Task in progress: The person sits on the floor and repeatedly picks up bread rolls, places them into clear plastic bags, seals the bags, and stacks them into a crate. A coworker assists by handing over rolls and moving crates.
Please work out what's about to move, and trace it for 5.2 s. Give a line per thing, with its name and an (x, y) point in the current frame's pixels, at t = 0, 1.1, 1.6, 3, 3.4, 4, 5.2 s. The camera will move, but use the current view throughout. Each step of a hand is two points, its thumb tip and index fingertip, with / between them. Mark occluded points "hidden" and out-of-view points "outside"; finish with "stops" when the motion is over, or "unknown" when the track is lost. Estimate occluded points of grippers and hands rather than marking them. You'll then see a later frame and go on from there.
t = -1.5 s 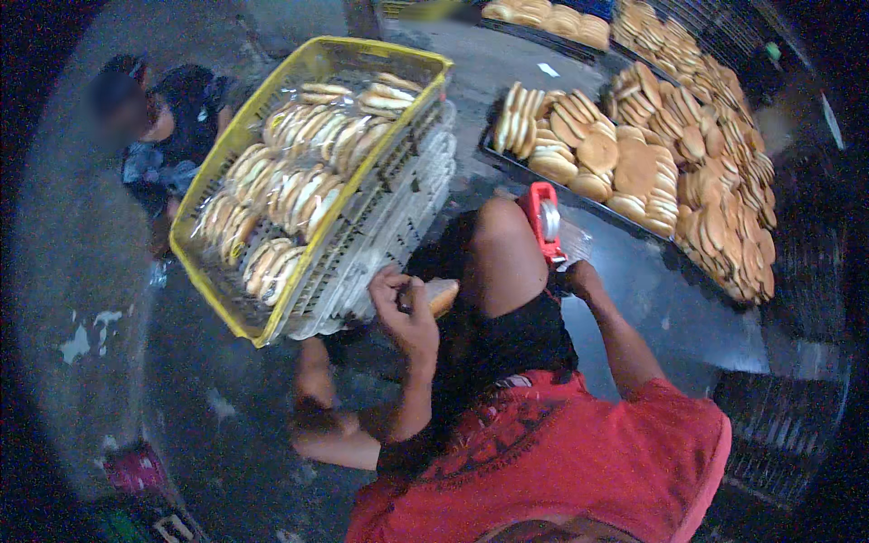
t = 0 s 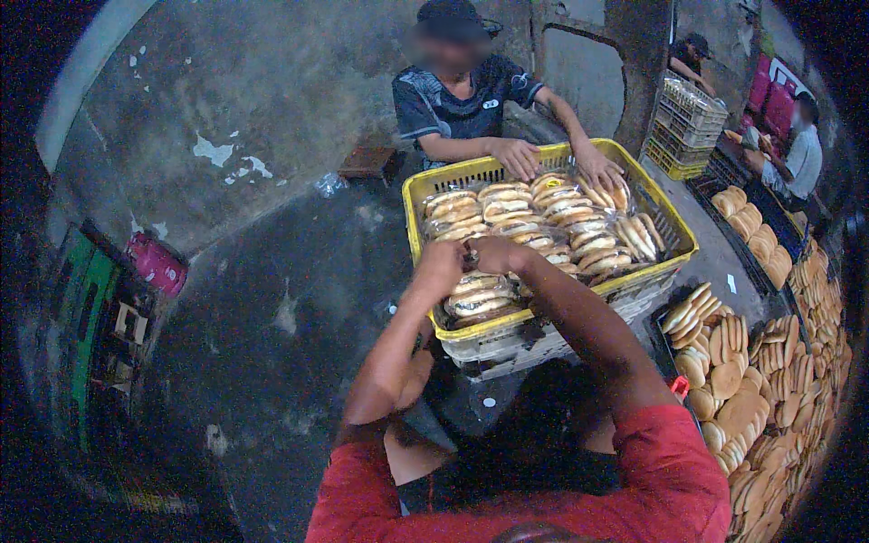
bagged bread roll: (459, 229) (532, 351) (515, 377) (545, 385) (571, 402) (581, 407) (492, 189)
left hand: (457, 259)/(459, 254) (493, 353)/(495, 307) (485, 359)/(490, 329) (542, 358)/(537, 357) (569, 378)/(563, 373) (580, 389)/(576, 372) (462, 231)/(461, 217)
right hand: (479, 269)/(465, 251) (547, 296)/(540, 314) (535, 338)/(529, 344) (563, 360)/(564, 357) (641, 380)/(642, 382) (643, 452)/(642, 458) (488, 213)/(505, 161)

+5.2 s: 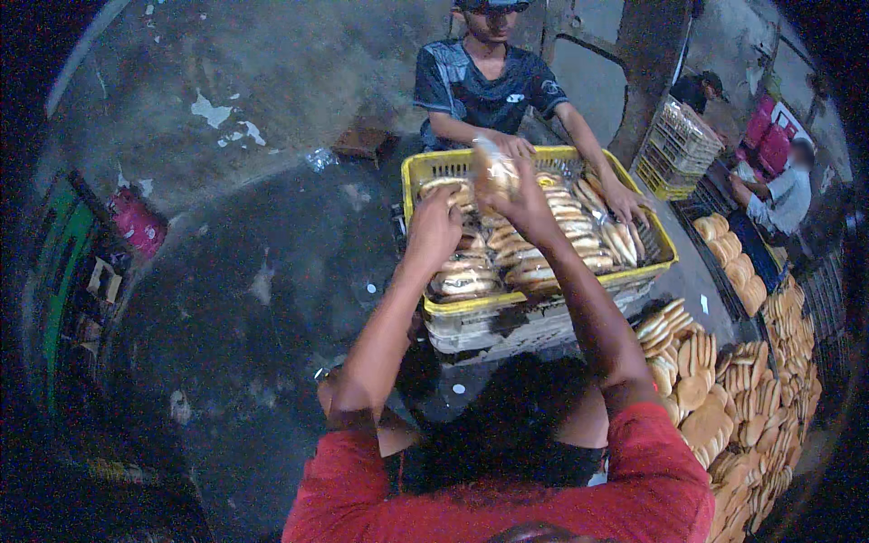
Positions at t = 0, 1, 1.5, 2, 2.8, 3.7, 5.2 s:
bagged bread roll: (496, 174) (474, 211) (463, 230) stops
bagged bread roll: hidden (479, 193) (522, 357) (517, 384) (532, 380) (562, 382) (548, 388)
left hand: (460, 210)/(459, 198) (462, 226)/(445, 201) (522, 348)/(513, 312) (512, 353)/(508, 327) (522, 345)/(514, 333) (559, 357)/(554, 352) (538, 360)/(536, 347)
right hand: (488, 196)/(510, 151) (497, 181)/(482, 192) (540, 295)/(531, 308) (531, 351)/(524, 341) (546, 349)/(547, 350) (570, 361)/(568, 361) (546, 397)/(558, 373)

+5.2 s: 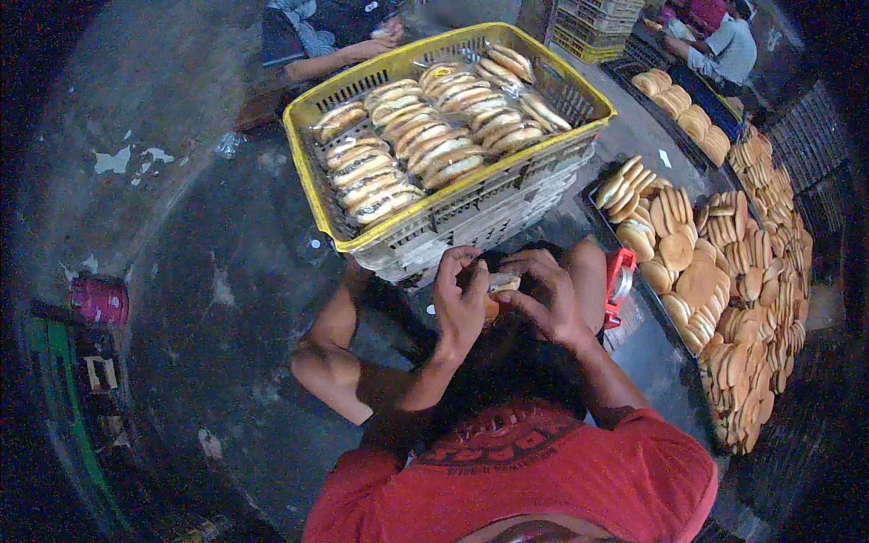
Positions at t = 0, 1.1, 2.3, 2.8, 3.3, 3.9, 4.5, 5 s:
bagged bread roll: (497, 295) (359, 133) hidden (352, 139) stops
bagged bread roll: (339, 121) hidden (352, 115) (448, 255) (441, 291) (476, 314) (470, 294) (517, 298)
left hand: (480, 264)/(473, 251) (345, 135)/(342, 120) (333, 129)/(329, 126) (426, 267)/(421, 218) (434, 285)/(422, 238) (447, 261)/(451, 259) (453, 256)/(449, 253) (499, 266)/(492, 255)
right hand: (503, 302)/(508, 272) (448, 139)/(464, 145) (439, 131)/(432, 140) (472, 201)/(458, 213) (450, 251)/(441, 260) (467, 263)/(469, 268) (473, 262)/(471, 257) (588, 260)/(585, 261)

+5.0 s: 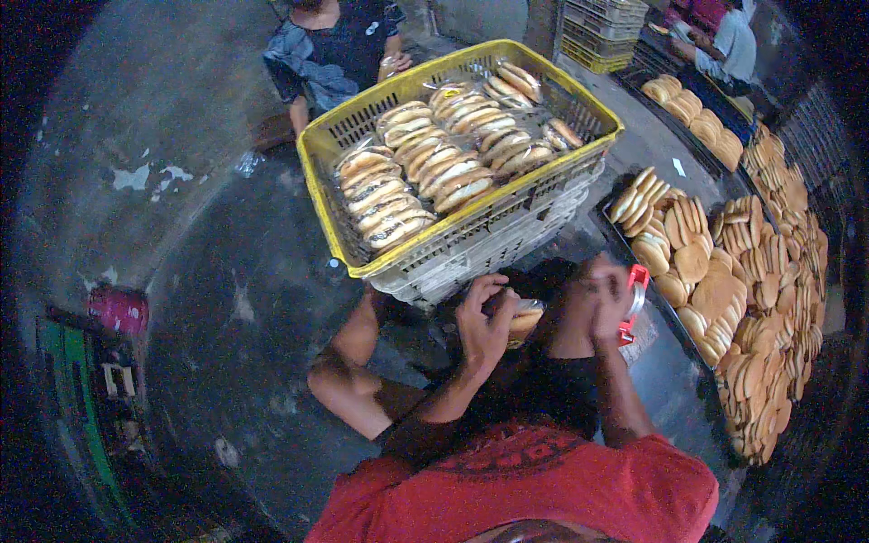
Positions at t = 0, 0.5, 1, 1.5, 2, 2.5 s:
bagged bread roll: (523, 322) (538, 315) (550, 328) (508, 314) (342, 101) (361, 141)
left hand: (507, 290)/(500, 278) (530, 289)/(526, 274) (542, 309)/(538, 297) (467, 275)/(465, 254) (349, 118)/(330, 99) (375, 140)/(357, 131)
right hand: (598, 279)/(596, 280) (628, 337)/(624, 346) (556, 315)/(553, 310) (521, 287)/(516, 272) (473, 148)/(493, 155) (481, 138)/(495, 148)

